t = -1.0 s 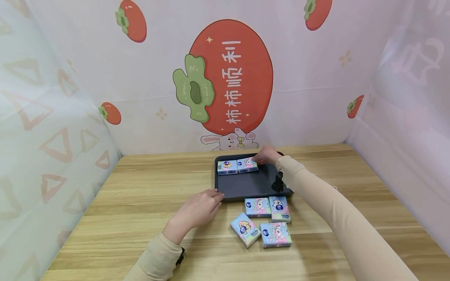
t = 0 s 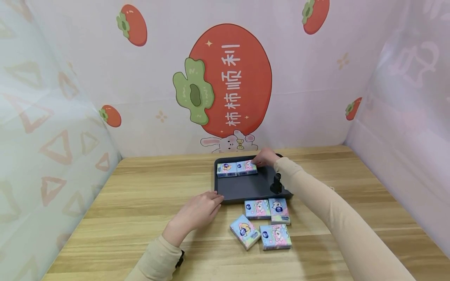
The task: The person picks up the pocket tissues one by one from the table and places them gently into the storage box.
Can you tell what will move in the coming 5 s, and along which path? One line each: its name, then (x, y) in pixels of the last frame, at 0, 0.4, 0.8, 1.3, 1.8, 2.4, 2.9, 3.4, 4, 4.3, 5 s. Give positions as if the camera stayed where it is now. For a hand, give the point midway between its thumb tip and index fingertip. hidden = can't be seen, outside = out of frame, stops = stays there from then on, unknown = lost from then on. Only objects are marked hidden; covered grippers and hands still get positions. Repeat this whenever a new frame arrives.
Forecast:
right hand: (250, 161) (250, 162) (250, 163) (251, 163) (253, 160) (257, 160) (261, 165) (266, 174) (274, 185) (277, 190) (282, 203)

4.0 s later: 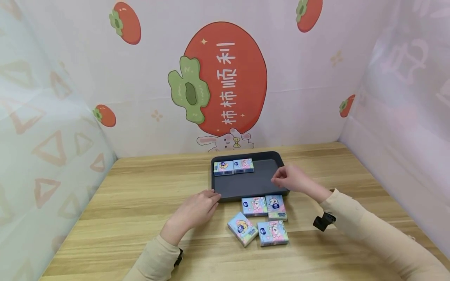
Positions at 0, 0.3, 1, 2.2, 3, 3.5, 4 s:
right hand: (270, 182) (273, 187) (278, 200) (278, 214) stops

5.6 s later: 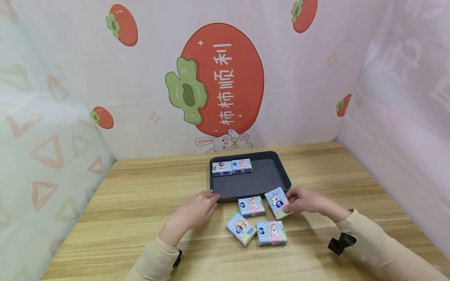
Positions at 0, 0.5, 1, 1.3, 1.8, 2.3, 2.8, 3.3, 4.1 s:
blue tissue pack with white cartoon: (278, 203) (279, 199) (279, 193) (279, 187) (277, 180) (276, 175) (273, 171) (270, 168) (267, 165)
right hand: (282, 208) (282, 202) (282, 196) (282, 189) (280, 180) (279, 172) (275, 168) (272, 165) (269, 160)

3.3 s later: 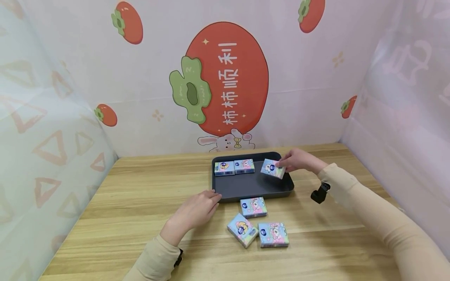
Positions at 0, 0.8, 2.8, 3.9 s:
blue tissue pack with white cartoon: (273, 169) (270, 166) (265, 163) (264, 164)
right hand: (275, 166) (272, 161) stops

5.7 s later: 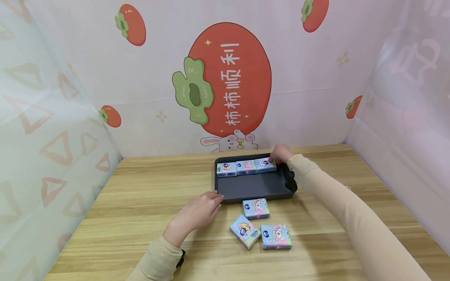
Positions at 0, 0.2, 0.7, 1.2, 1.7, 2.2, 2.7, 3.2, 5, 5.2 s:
right hand: (269, 160) (268, 160) (269, 161) (271, 161) (272, 159) (273, 154) (274, 160) (275, 168) (276, 222) (277, 230)

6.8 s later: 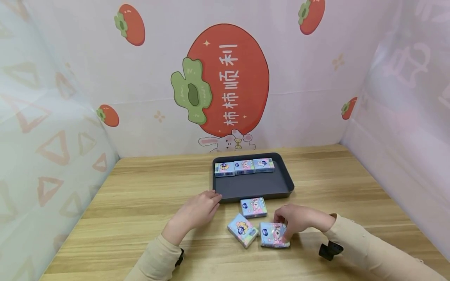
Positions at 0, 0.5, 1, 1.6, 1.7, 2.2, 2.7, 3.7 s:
blue tissue pack with pink cartoon: (275, 235) (275, 234) (276, 233) (276, 228) (276, 226) (276, 226) (276, 221) (270, 200)
right hand: (278, 235) (278, 234) (280, 232) (281, 226) (280, 225) (280, 222) (281, 217) (275, 196)

